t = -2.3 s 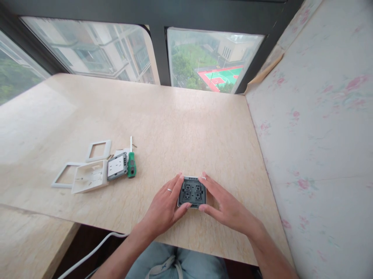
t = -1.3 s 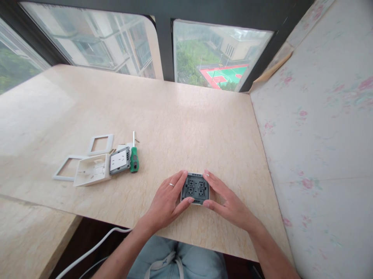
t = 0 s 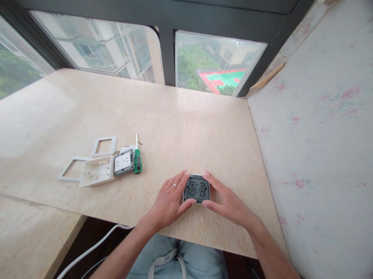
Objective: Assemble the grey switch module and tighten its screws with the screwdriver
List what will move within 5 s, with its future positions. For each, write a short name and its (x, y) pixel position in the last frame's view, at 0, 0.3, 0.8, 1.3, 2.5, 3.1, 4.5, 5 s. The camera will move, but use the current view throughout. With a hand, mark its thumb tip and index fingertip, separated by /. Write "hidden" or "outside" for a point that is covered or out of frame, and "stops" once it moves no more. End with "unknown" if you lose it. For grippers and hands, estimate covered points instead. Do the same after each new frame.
grey switch module in white box: (196, 189) (197, 189) (197, 194) (198, 205) (198, 206) stops
left hand: (194, 200)/(191, 174) (194, 201)/(191, 173) (194, 207)/(190, 178) (194, 223)/(193, 188) (194, 226)/(191, 186) (193, 228)/(191, 186) (191, 217)/(193, 188) (190, 217)/(192, 187)
right hand: (203, 202)/(201, 176) (204, 203)/(203, 175) (204, 209)/(204, 180) (206, 221)/(205, 190) (207, 220)/(210, 190) (207, 228)/(209, 193) unknown

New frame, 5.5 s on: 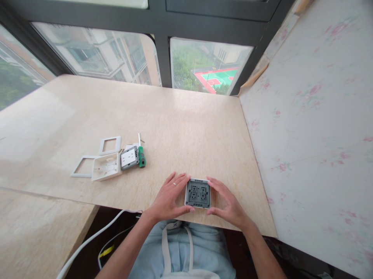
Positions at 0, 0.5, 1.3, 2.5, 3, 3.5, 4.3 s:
grey switch module in white box: (198, 194) (198, 194) (198, 194) (197, 196) (192, 199) (197, 196) (199, 193)
small metal screw: (143, 141) (143, 141) (143, 141) (143, 141) (144, 140) (155, 146) (197, 165)

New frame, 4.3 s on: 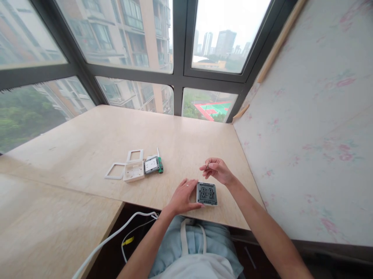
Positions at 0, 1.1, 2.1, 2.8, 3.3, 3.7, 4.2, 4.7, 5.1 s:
small metal screw: (207, 165) (222, 185) (220, 187) (215, 189) (215, 191) stops
left hand: (204, 208)/(200, 181) (204, 207)/(200, 180) (211, 206)/(213, 187) stops
right hand: (207, 165)/(206, 166) (224, 186)/(220, 184) (222, 186)/(220, 185) (218, 191)/(215, 189) (218, 192)/(215, 190) (217, 193)/(213, 189) (218, 194)/(212, 190) (217, 193)/(213, 192) (218, 194)/(214, 193)

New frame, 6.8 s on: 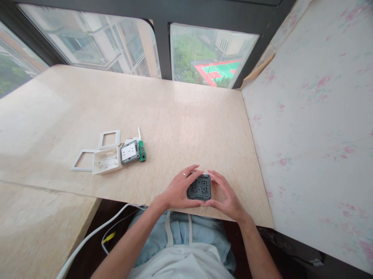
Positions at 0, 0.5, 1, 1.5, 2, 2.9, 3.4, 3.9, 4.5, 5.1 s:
small metal screw: (122, 144) (122, 144) (124, 142) (126, 140) (127, 139) (136, 131) (151, 150) (179, 173) (191, 180) (192, 182)
left hand: (204, 207)/(204, 171) (179, 179)/(182, 163) (115, 148)/(113, 143) (123, 135)/(128, 137) (128, 139)/(131, 140) (133, 131)/(135, 132) (149, 150)/(153, 148) (177, 175)/(179, 172) (188, 182)/(194, 178) (189, 183)/(195, 181)
right hand: (206, 203)/(210, 175) (204, 205)/(207, 176) (207, 199)/(209, 176) (208, 196)/(210, 175) (209, 196)/(210, 175) (208, 197)/(209, 177) stops

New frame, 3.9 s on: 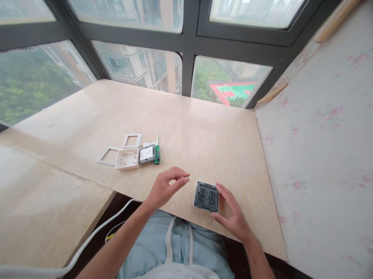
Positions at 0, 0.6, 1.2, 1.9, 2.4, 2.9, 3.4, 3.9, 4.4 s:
small metal screw: (189, 178) (200, 187) (200, 190) stops
left hand: (189, 179)/(190, 177) (197, 189)/(203, 186) (197, 190)/(204, 190) (198, 195)/(205, 191) (198, 195)/(202, 195) (199, 194)/(202, 192) (197, 194)/(201, 194) (197, 194)/(202, 193) (197, 191)/(199, 187)

